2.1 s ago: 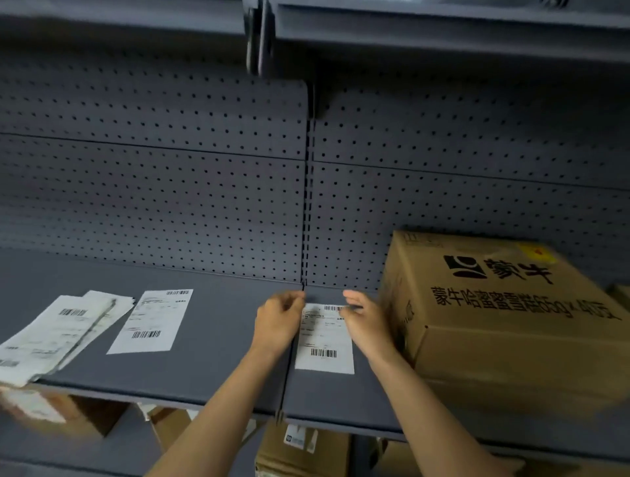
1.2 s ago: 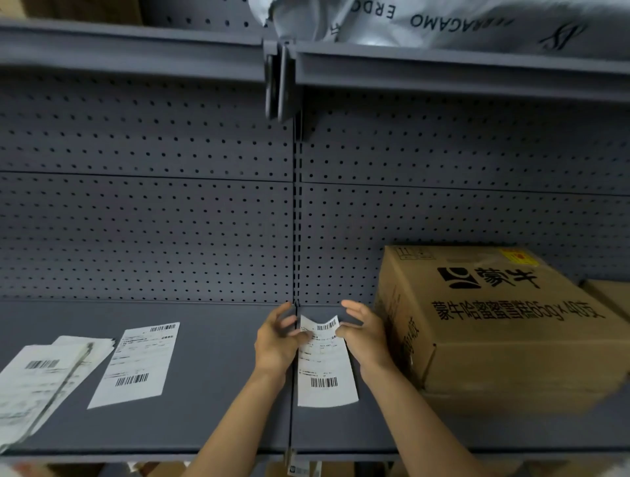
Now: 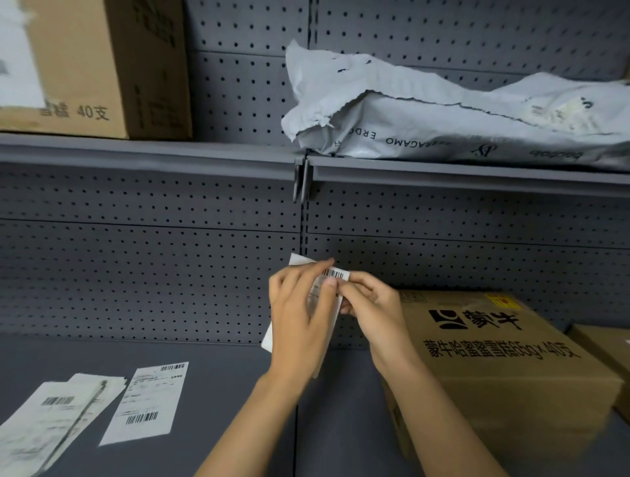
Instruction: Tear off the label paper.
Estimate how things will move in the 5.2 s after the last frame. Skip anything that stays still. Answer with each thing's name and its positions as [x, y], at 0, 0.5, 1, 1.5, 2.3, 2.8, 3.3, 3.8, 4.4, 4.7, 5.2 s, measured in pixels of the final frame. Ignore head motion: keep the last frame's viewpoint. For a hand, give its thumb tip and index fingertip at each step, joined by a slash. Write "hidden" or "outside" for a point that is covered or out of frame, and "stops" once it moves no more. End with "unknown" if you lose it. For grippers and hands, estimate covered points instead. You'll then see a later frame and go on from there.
white printed shipping label: [317, 300] [322, 290] [341, 276] [347, 302] [335, 312] [347, 293] [352, 280] [349, 272] [335, 255] [324, 249] [308, 250]
blank white label backing paper: hidden hidden hidden hidden hidden [357, 271] [374, 274] [384, 273] [390, 258] [392, 259] [394, 268]
left hand: [329, 279]/[332, 261] [335, 279]/[344, 259] [334, 278]/[344, 262] [340, 277]/[353, 264] [333, 278]/[348, 281] [319, 267]/[331, 269] [317, 266]/[328, 267] [309, 260]/[320, 259] [285, 258]/[297, 262] [271, 254]/[283, 260] [252, 252]/[265, 257]
right hand: [336, 281]/[331, 276] [358, 264]/[339, 266] [354, 267]/[341, 266] [353, 268]/[343, 271] [349, 277]/[343, 283] [366, 276]/[358, 279] [393, 270]/[383, 272] [411, 268]/[403, 269] [430, 267]/[421, 268] [440, 269]/[430, 273] [458, 270]/[445, 274]

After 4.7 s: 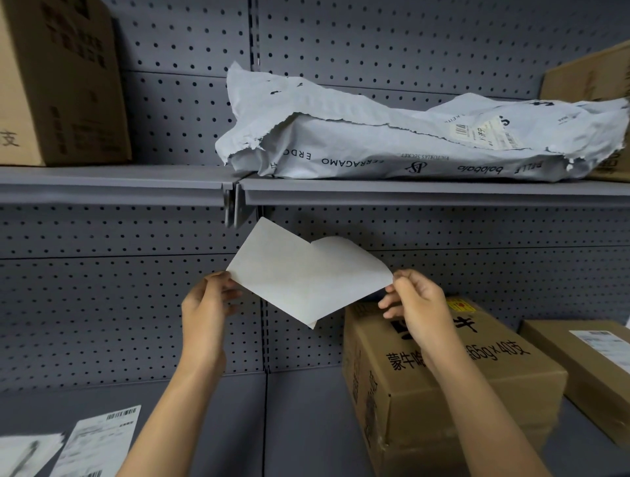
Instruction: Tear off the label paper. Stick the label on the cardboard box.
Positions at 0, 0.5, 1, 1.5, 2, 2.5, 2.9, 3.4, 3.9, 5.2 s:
white printed shipping label: [278, 270] [262, 273] [210, 285] [199, 293] [224, 329] [230, 344] [229, 356] [243, 347] [259, 342] [411, 297]
blank white label backing paper: [348, 274] [350, 283] [362, 300] [360, 339] [319, 385] [298, 431] [286, 429] [273, 418] stops
left hand: [223, 279]/[237, 284] [203, 279]/[216, 283] [154, 269]/[169, 262] [175, 275]/[192, 269] [204, 306]/[214, 308] [210, 324]/[219, 326] [212, 335]/[221, 336] [226, 326]/[235, 329] [234, 309]/[244, 314] [383, 300]/[384, 295]
right hand: [396, 280]/[385, 285] [412, 281]/[400, 286] [425, 274]/[410, 274] [389, 287]/[375, 296] [343, 329]/[332, 342] [312, 371]/[309, 387] [308, 375]/[302, 383] [264, 349]/[270, 353] [257, 335]/[266, 337] [444, 290]/[440, 296]

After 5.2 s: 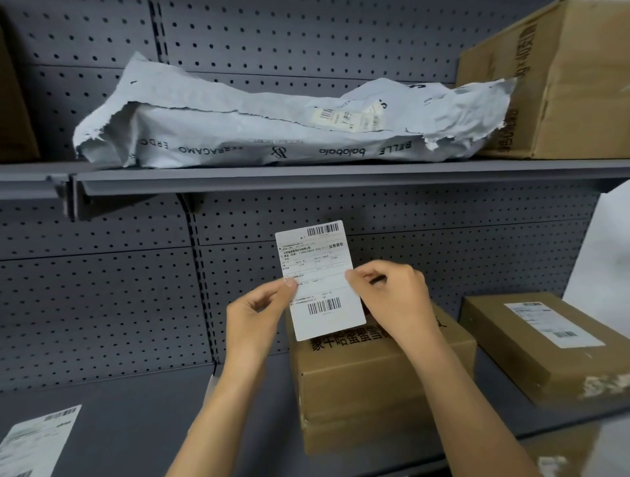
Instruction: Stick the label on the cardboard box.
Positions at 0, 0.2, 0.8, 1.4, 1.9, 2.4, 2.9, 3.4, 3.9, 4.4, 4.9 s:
white printed shipping label: [320, 280] [343, 280] [366, 291] [373, 298] [369, 309] [369, 314] [366, 315] [366, 314] [368, 314] [368, 315] [371, 309]
left hand: [293, 285]/[295, 280] [315, 286]/[312, 281] [341, 288]/[336, 283] [352, 294]/[327, 272] [353, 304]/[331, 280] [349, 310]/[341, 300] [357, 301]/[361, 293] [366, 316]/[361, 309] [362, 316]/[357, 305] [361, 325]/[352, 312] [367, 326]/[366, 313]
right hand: [350, 271]/[350, 277] [371, 267]/[370, 276] [390, 278]/[390, 287] [395, 285]/[394, 292] [390, 299]/[392, 309] [387, 304]/[390, 310] [373, 299]/[363, 295] [376, 304]/[364, 316] [387, 302]/[372, 312] [395, 308]/[378, 317] [386, 325]/[361, 328]

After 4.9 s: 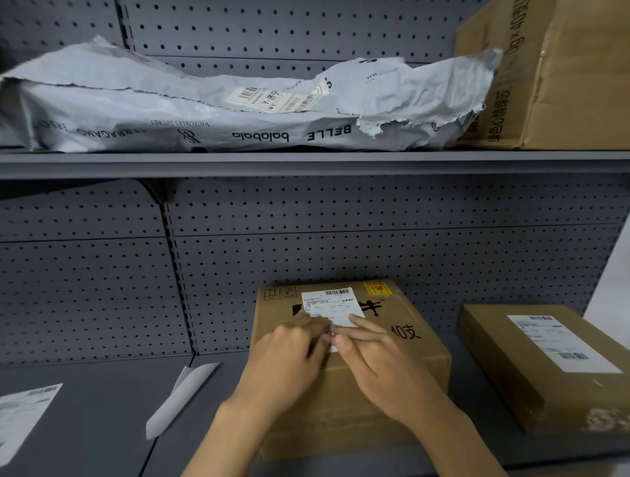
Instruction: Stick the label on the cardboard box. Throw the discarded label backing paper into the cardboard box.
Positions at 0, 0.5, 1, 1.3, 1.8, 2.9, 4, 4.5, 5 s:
white printed shipping label: [334, 314] [336, 320] [339, 328] [338, 324] stops
blank white label backing paper: [181, 399] [181, 399] [181, 399] [181, 399] [181, 399] [181, 399] [169, 388] [67, 342] [52, 329]
left hand: [326, 331]/[332, 317] [321, 335]/[323, 322] [330, 310]/[327, 314] [329, 304]/[326, 307] [324, 298]/[322, 298] [301, 301]/[304, 294] [183, 382]/[187, 351] [96, 319]/[95, 308] [64, 318]/[57, 306]
right hand: [340, 333]/[324, 332] [385, 332]/[362, 332] [332, 292]/[321, 290] [332, 289]/[321, 299] [344, 281]/[337, 290] [334, 283]/[330, 294] [148, 297]/[178, 324] [121, 321]/[138, 355] [114, 312]/[122, 328]

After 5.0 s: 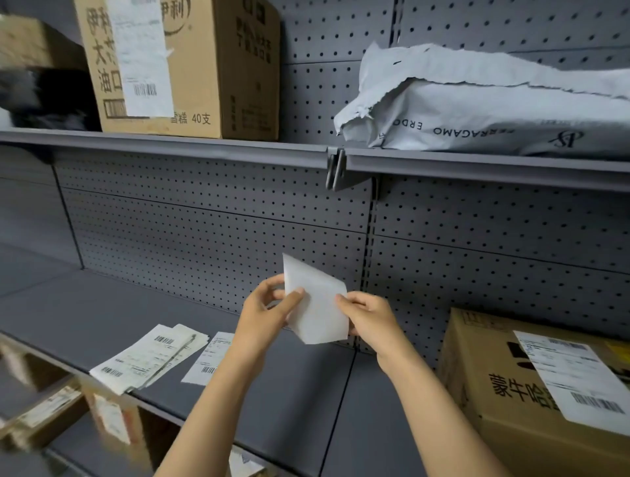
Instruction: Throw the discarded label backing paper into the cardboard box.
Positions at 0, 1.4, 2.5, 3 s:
blank white label backing paper: [317, 303] outside outside outside
left hand: [301, 291]/[294, 278] outside outside outside
right hand: [334, 296]/[334, 311] outside outside outside

